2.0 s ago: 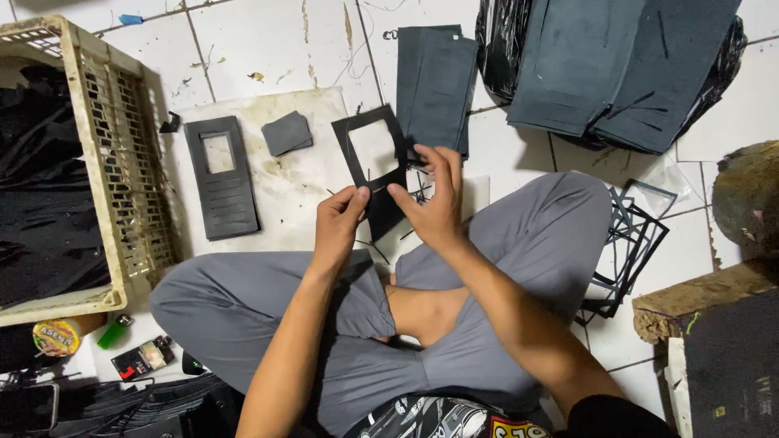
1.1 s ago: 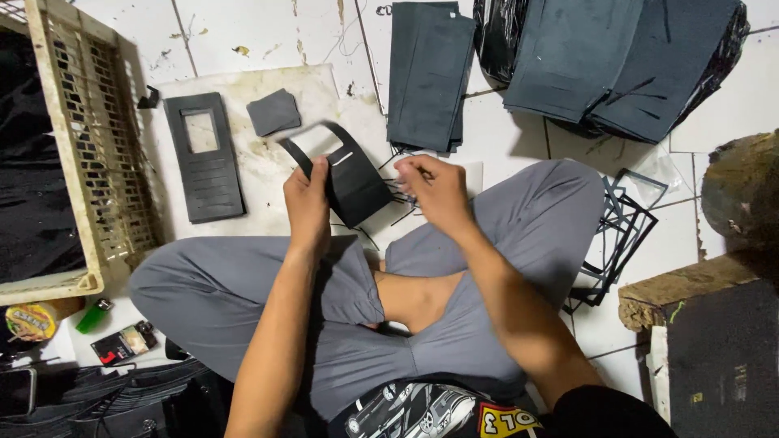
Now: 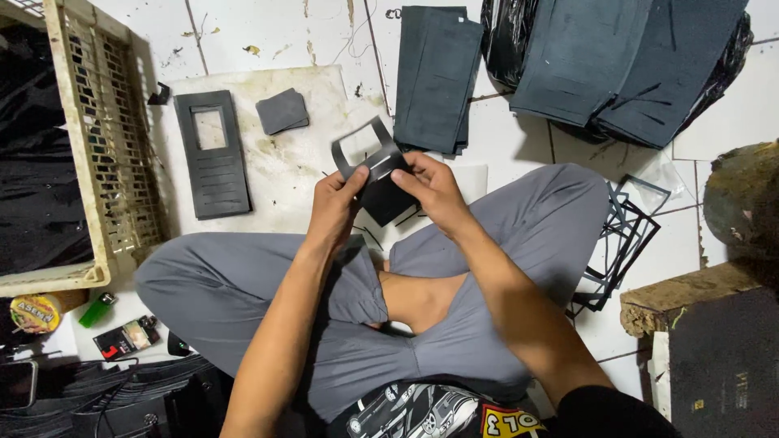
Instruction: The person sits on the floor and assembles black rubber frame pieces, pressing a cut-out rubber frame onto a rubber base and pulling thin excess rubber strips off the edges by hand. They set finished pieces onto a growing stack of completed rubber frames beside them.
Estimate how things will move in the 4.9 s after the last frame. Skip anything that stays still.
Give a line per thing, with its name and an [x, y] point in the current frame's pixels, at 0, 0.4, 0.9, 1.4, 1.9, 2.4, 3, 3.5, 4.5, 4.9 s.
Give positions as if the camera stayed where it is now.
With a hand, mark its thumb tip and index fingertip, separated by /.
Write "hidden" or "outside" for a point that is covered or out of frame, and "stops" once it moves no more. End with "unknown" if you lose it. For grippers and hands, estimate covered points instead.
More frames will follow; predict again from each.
black rubber frame piece with window and slots: [375, 170] [370, 159] [369, 160] [347, 155] [354, 160] [369, 176] [363, 169] [361, 172] [361, 177] [350, 166]
left hand: [367, 164]/[370, 180] [373, 175]/[374, 179] [377, 175]/[377, 180] [344, 157]/[343, 167] [340, 158]/[345, 162] [382, 179]/[376, 184] [377, 168]/[374, 182] [380, 179]/[372, 198] [371, 177]/[371, 181] [365, 169]/[364, 174]
right hand: [390, 177]/[387, 168] [378, 185]/[384, 189] [388, 178]/[390, 181] [405, 177]/[400, 180] [423, 167]/[415, 164] [390, 191]/[386, 187] [387, 188]/[385, 188] [383, 190]/[393, 197] [378, 199]/[380, 196] [375, 180]/[372, 169]

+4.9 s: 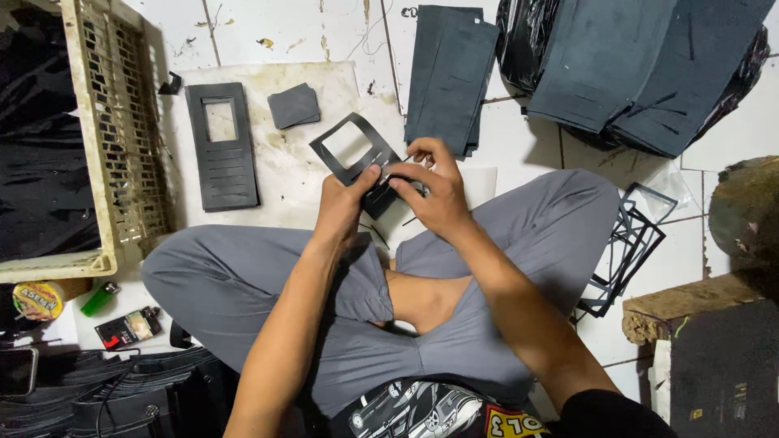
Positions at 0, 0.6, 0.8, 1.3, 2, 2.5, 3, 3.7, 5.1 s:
left hand: [378, 167]/[377, 171] [376, 159]/[372, 171] [370, 155]/[369, 165] [401, 180]/[391, 172] [385, 165]/[387, 172] [381, 167]/[381, 173] [387, 171]/[384, 176] [360, 159]/[359, 162] [375, 165]/[378, 175]
right hand: [389, 178]/[387, 167] [431, 162]/[430, 156] [445, 179]/[437, 177] [401, 185]/[402, 179] [404, 174]/[399, 170] [399, 175]/[397, 177] [390, 188]/[388, 185] [458, 155]/[463, 154] [390, 185]/[387, 185]

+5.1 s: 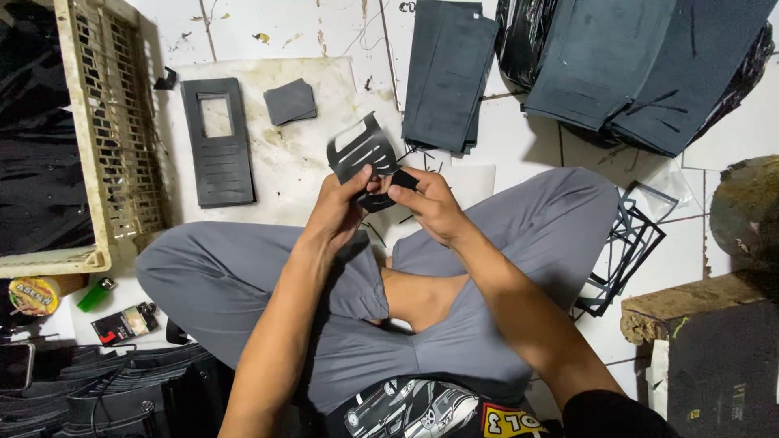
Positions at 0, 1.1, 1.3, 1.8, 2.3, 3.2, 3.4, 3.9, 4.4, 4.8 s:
black rubber frame piece with window and slots: [368, 156] [356, 155] [358, 156] [373, 157] [365, 155] [367, 159] [358, 152] [388, 192] [389, 174] [401, 150]
left hand: [370, 164]/[373, 174] [365, 162]/[365, 170] [369, 156]/[366, 163] [400, 172]/[388, 174] [371, 165]/[372, 176] [378, 165]/[374, 174] [373, 166]/[368, 175] [396, 222]/[386, 218] [365, 203]/[366, 189] [351, 195]/[361, 181]
right hand: [384, 185]/[381, 185] [435, 158]/[433, 154] [442, 181]/[437, 172] [396, 175]/[396, 172] [382, 194]/[380, 195] [412, 163]/[405, 167] [449, 156]/[444, 151] [422, 160]/[408, 150] [423, 139]/[413, 122] [434, 133]/[430, 118]

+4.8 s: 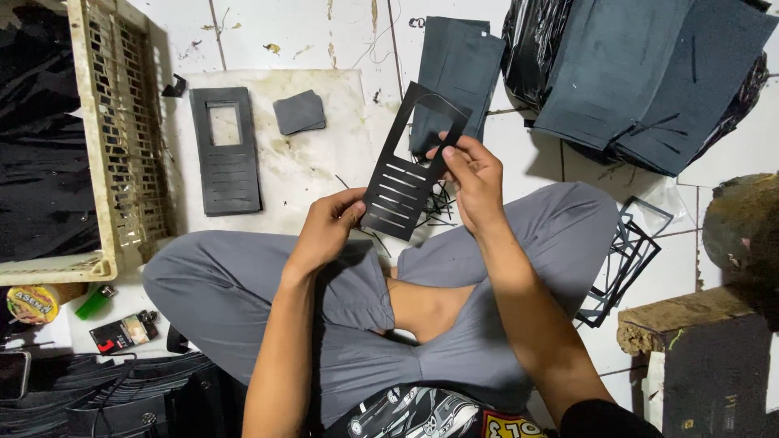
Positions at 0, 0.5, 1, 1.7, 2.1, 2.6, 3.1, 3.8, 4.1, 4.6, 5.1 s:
black rubber frame piece with window and slots: [413, 164] [363, 159] [198, 154] [227, 149] stops
left hand: [363, 208]/[373, 195] [312, 209]/[313, 202] [158, 210]/[131, 196] [188, 175]/[182, 157] [192, 178]/[185, 152] [201, 169]/[207, 144] [424, 144]/[427, 125] [432, 151]/[440, 140] [432, 152]/[431, 138] [436, 154]/[435, 136] [440, 149]/[438, 125]
right hand: [447, 151]/[444, 135] [408, 140]/[413, 129] [236, 118]/[242, 99] [246, 185]/[245, 169] [237, 181]/[229, 166] [353, 192]/[343, 178] [473, 157]/[478, 138] [480, 151]/[479, 135] [480, 154]/[490, 134] [478, 144]/[488, 131] [468, 120]/[478, 117]

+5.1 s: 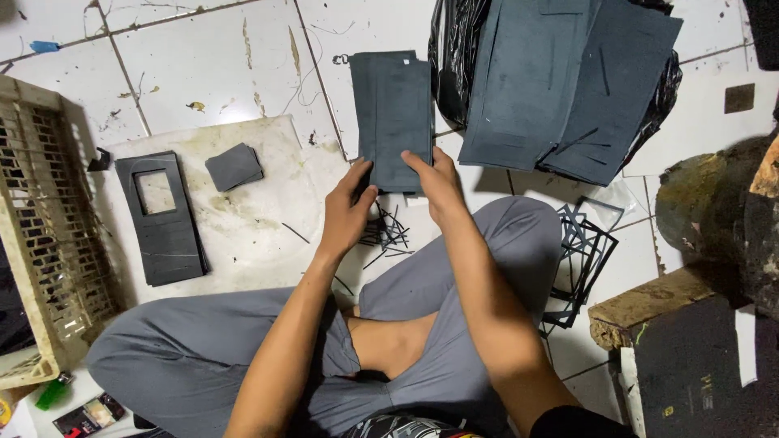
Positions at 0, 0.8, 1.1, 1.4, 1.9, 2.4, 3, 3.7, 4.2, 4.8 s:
stack of dark rubber sheets: [394, 123] [358, 147] [359, 149] [374, 128] [371, 130] [360, 137] stops
black rubber frame piece with window and edge trim: hidden [368, 144] [367, 148] [377, 125] [377, 131] [378, 131] [353, 214] [334, 247] [328, 262] [335, 258]
left hand: [374, 188]/[371, 162] [350, 171]/[345, 173] [356, 173]/[344, 155] [355, 155]/[345, 139] [355, 169]/[354, 149] [358, 167]/[353, 151] [286, 213]/[308, 198] [319, 215]/[324, 205] [340, 223]/[329, 213] [338, 218]/[333, 210]
right hand: [401, 152]/[414, 144] [350, 226]/[353, 192] [382, 165]/[390, 161] [387, 157]/[413, 143] [406, 164]/[412, 150] [410, 161]/[412, 158] [387, 259]/[385, 257] [347, 216]/[343, 203] [347, 214]/[347, 213] [358, 195]/[351, 193]

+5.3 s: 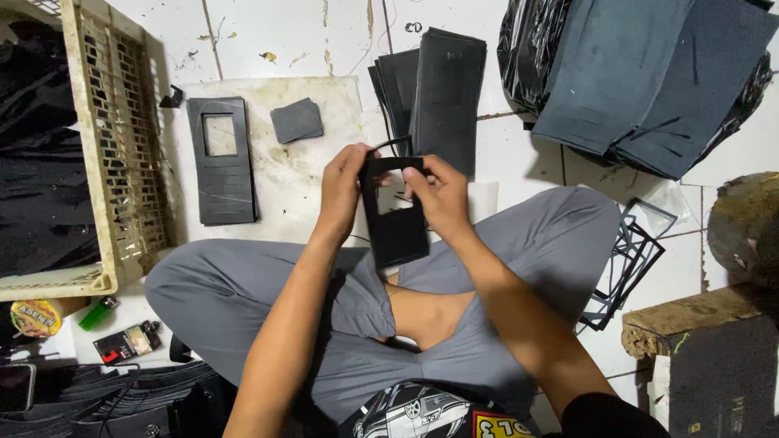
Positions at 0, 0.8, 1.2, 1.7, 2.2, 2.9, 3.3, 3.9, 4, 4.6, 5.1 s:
black rubber frame piece with window and edge trim: [397, 211] [403, 217] [404, 221] [403, 224] [405, 222] [411, 202] [392, 171] [373, 150] [375, 147] [376, 161] [377, 164]
left hand: [358, 145]/[374, 162] [375, 159]/[382, 174] [390, 168]/[394, 177] [380, 169]/[386, 183] [394, 170]/[393, 180] [375, 157]/[378, 154] [382, 159]/[383, 168] [389, 168]/[380, 174] [396, 170]/[386, 176] [392, 172]/[390, 182] [370, 163]/[370, 174]
right hand: [406, 173]/[404, 169] [403, 178]/[402, 179] [381, 189]/[386, 187] [379, 192]/[383, 192] [394, 187]/[397, 193] [425, 155]/[421, 154] [424, 167]/[417, 156] [422, 165]/[436, 165] [423, 166]/[413, 175] [416, 168]/[408, 195] [423, 179]/[414, 213]

